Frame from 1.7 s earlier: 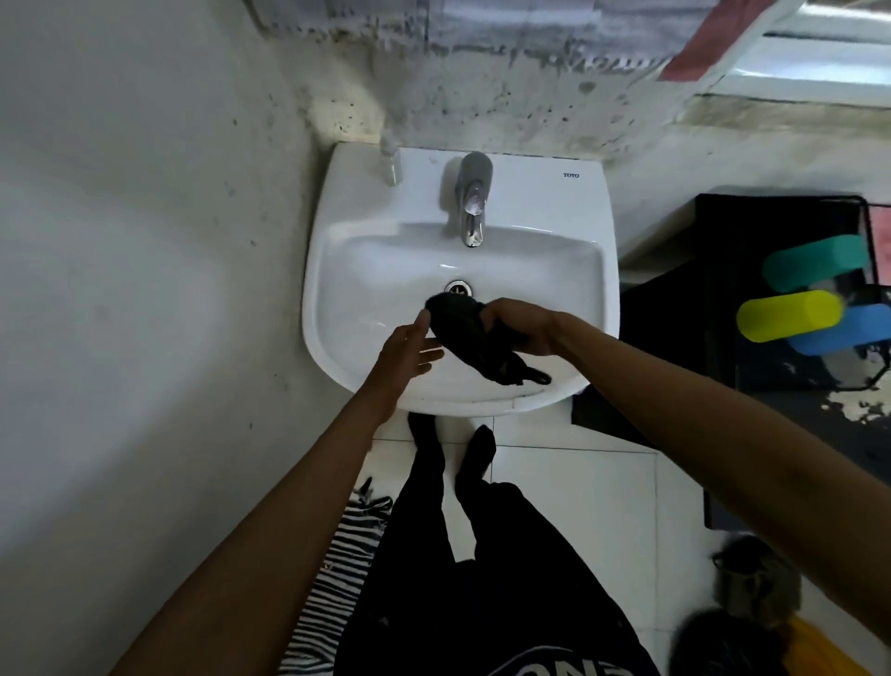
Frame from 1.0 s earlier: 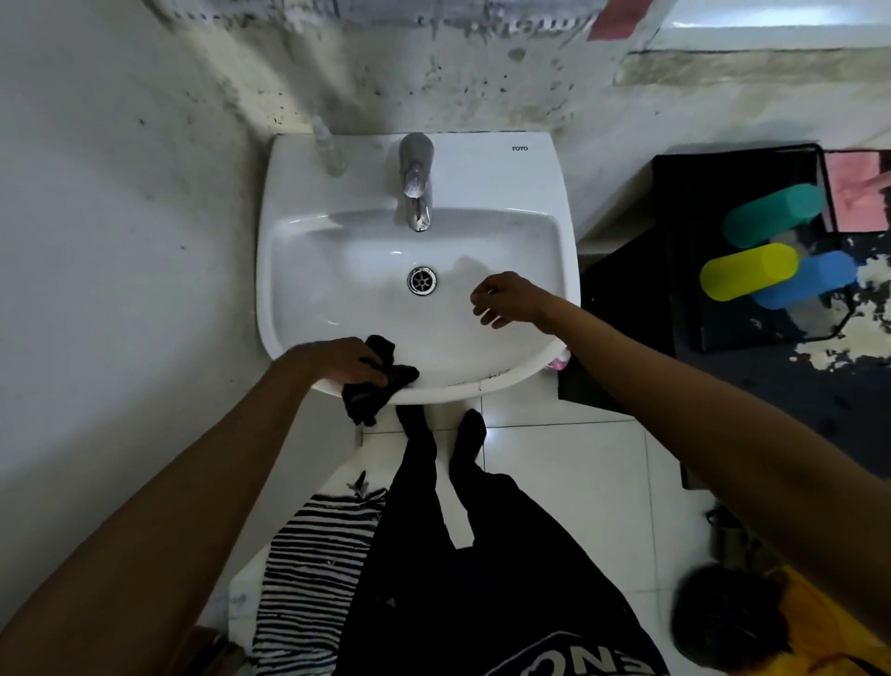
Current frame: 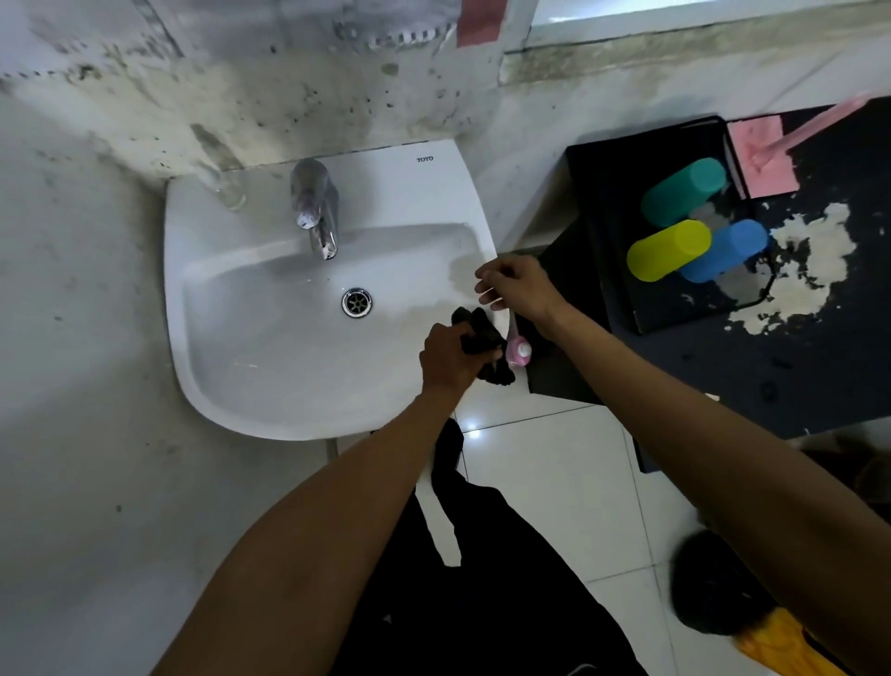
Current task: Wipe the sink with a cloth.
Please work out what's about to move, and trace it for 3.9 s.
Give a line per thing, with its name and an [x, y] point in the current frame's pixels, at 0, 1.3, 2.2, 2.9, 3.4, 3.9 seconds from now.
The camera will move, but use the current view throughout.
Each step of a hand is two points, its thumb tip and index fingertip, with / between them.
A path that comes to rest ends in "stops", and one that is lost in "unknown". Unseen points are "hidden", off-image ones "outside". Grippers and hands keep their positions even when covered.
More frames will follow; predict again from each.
black cloth: [483, 343] [479, 294] [458, 296] [398, 408] [432, 462] [370, 444]
left hand: [501, 350]/[475, 350] [394, 318]/[400, 337] [356, 345]/[369, 360] [356, 346]/[373, 360] [345, 373]/[354, 382] [315, 396]/[333, 411]
right hand: [491, 276]/[482, 282] [486, 309]/[495, 278] [460, 292]/[484, 290] [407, 426]/[413, 396] [444, 480]/[444, 455] [384, 460]/[389, 435]

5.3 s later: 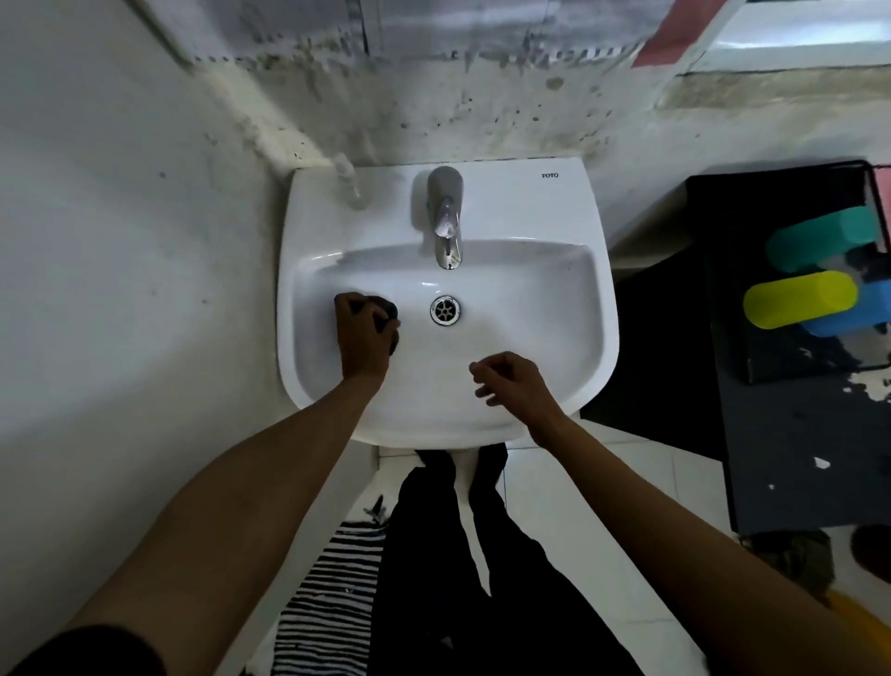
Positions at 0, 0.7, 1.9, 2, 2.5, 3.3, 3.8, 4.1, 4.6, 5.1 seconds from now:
black cloth: [379, 318] [424, 280] [536, 302] [499, 301] [554, 259] [603, 248] [597, 380] [534, 288] [571, 273] [530, 263]
left hand: [389, 331]/[375, 324] [428, 285]/[416, 280] [542, 301]/[526, 292] [503, 304]/[500, 294] [566, 260]/[535, 256] [583, 285]/[599, 265] [583, 378]/[602, 383] [539, 301]/[526, 276] [587, 279]/[557, 267] [552, 258]/[522, 253]
right hand: [473, 367]/[479, 373] [500, 353]/[501, 357] [547, 379]/[540, 381] [562, 365]/[553, 368] [631, 361]/[619, 362] [634, 370]/[621, 372] [655, 364]/[644, 362] [666, 350]/[657, 350] [668, 383]/[656, 381] [671, 365]/[658, 363]

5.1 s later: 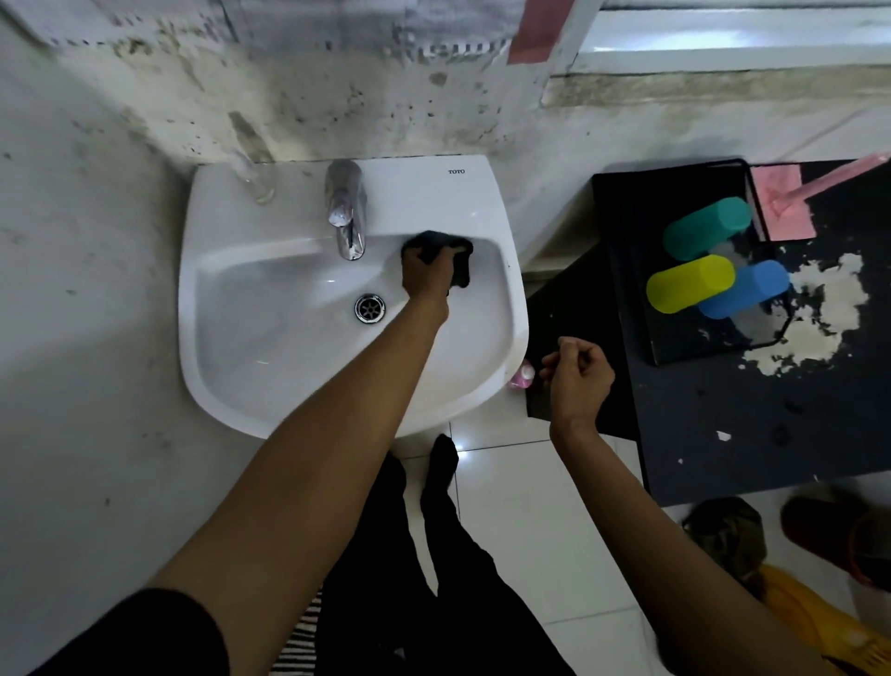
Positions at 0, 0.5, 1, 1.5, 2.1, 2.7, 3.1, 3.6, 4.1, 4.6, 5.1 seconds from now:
black cloth: [440, 255] [545, 328] [549, 356] [508, 237] [517, 370] [435, 425] [440, 286] [481, 255] [511, 263] [446, 228] [506, 287]
left hand: [459, 249]/[434, 247] [553, 356]/[543, 332] [556, 374]/[550, 361] [485, 280]/[502, 263] [485, 384]/[498, 385] [423, 414]/[444, 420] [446, 288]/[445, 285] [489, 252]/[478, 259] [527, 267]/[509, 257] [463, 263]/[444, 246] [496, 312]/[488, 291]
right hand: [569, 345]/[560, 345] [577, 352]/[568, 353] [597, 341]/[588, 341] [618, 370]/[609, 368] [580, 345]/[573, 346] [546, 360]/[538, 360] [577, 372]/[568, 370] [586, 351]/[577, 350] [576, 332]/[567, 332] [592, 363]/[583, 363] [591, 382]/[581, 385]

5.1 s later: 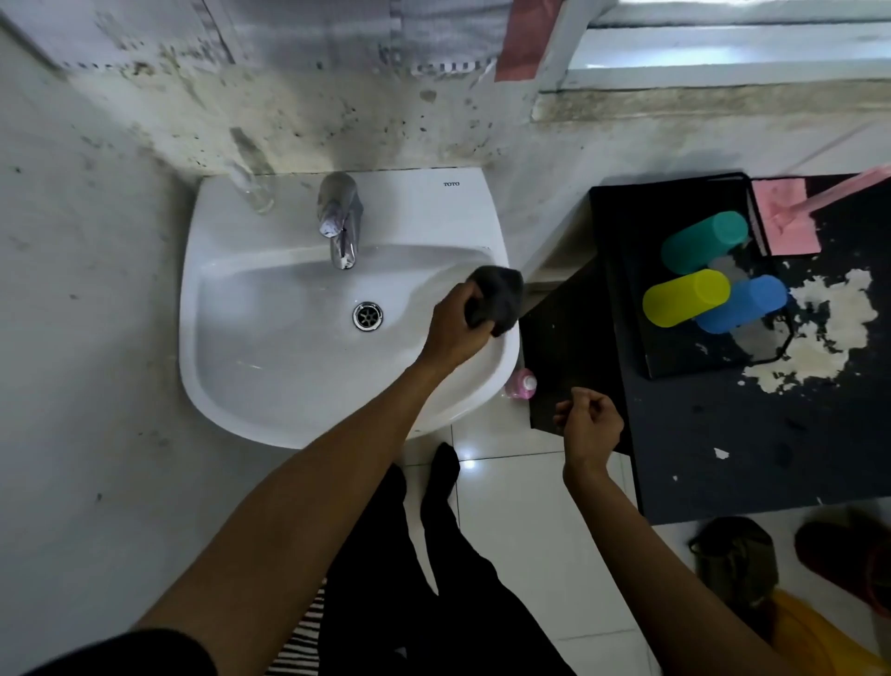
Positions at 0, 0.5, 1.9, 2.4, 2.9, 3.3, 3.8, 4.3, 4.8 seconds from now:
black cloth: [496, 297] [422, 280] [470, 238] [514, 309] [465, 431] [321, 455] [185, 382] [349, 447] [317, 432]
left hand: [486, 322]/[478, 301] [440, 292]/[424, 277] [473, 267]/[472, 255] [484, 338]/[494, 331] [451, 437]/[448, 433] [300, 453]/[301, 452] [203, 423]/[192, 393] [355, 481]/[354, 450] [315, 423]/[325, 397]
right hand: [579, 394]/[570, 397] [580, 394]/[571, 396] [578, 415]/[570, 416] [573, 400]/[564, 399] [548, 383]/[537, 380] [472, 371]/[465, 374] [428, 368]/[421, 373] [424, 371]/[418, 375] [362, 410]/[370, 413]

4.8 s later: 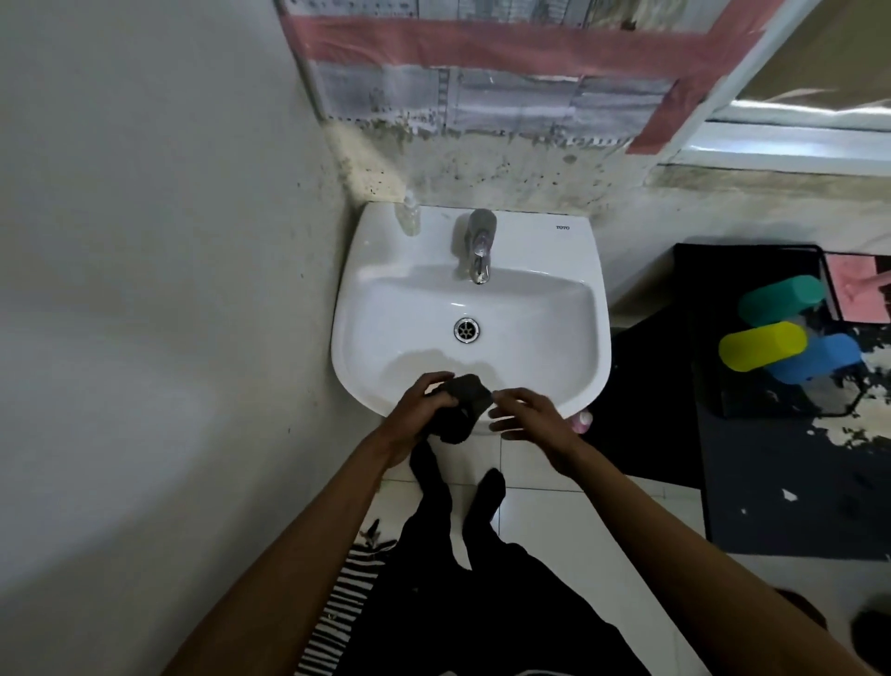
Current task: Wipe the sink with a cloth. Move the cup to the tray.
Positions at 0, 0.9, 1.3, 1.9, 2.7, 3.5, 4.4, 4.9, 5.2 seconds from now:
black cloth: [461, 406] [462, 385] [494, 336] [558, 273] [552, 232] [540, 237] stops
left hand: [454, 401]/[460, 382] [461, 382]/[447, 372] [479, 342]/[482, 325] [550, 274]/[531, 256] [566, 241]/[554, 220] [550, 283]/[536, 257] [616, 364]/[592, 373] [707, 403]/[696, 414] [760, 419]/[750, 427]
right hand: [493, 395]/[491, 402] [459, 378]/[474, 368] [515, 317]/[510, 309] [580, 270]/[580, 277] [578, 235]/[581, 240] [593, 267]/[586, 274] [674, 395]/[666, 397] [777, 416]/[766, 417] [834, 428]/[822, 428]

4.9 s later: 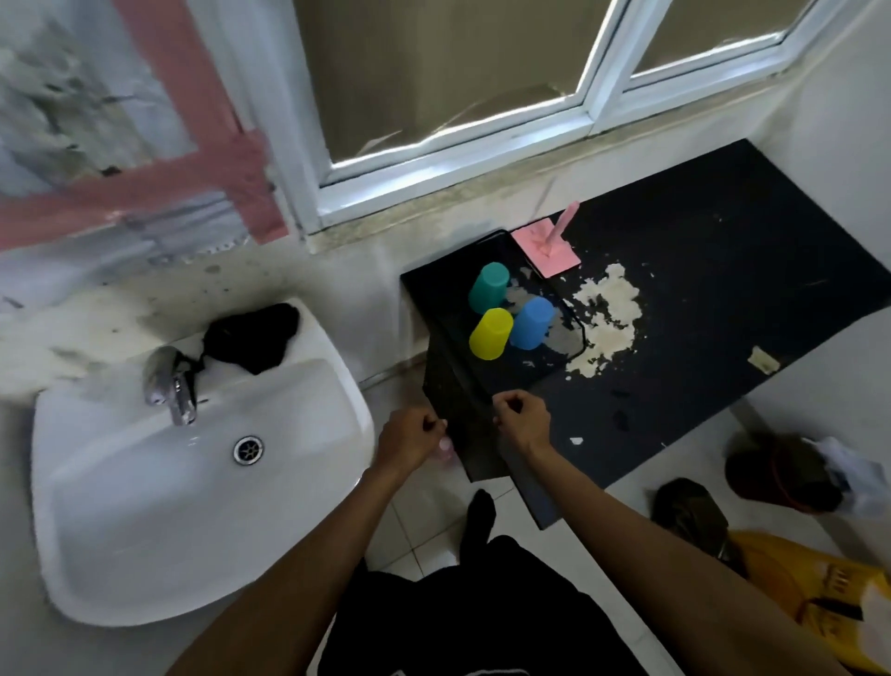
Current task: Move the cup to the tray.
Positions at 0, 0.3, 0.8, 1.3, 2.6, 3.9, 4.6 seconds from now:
yellow plastic cup: [490, 333] [490, 333] [494, 331] [493, 332] [546, 245] [579, 213] [577, 211]
blue plastic cup: [532, 322] [532, 322] [532, 322] [529, 321] [568, 218] hidden hidden
left hand: [442, 422]/[431, 441] [493, 409]/[484, 422] [503, 346]/[492, 322] [513, 337]/[495, 307] [576, 238]/[541, 219] [584, 228]/[561, 191] [486, 293]/[468, 284]
right hand: [500, 400]/[497, 403] [549, 383]/[544, 386] [552, 337]/[563, 318] [532, 327]/[538, 297] [575, 224]/[610, 200] [560, 299]/[562, 288] [503, 289]/[501, 259]

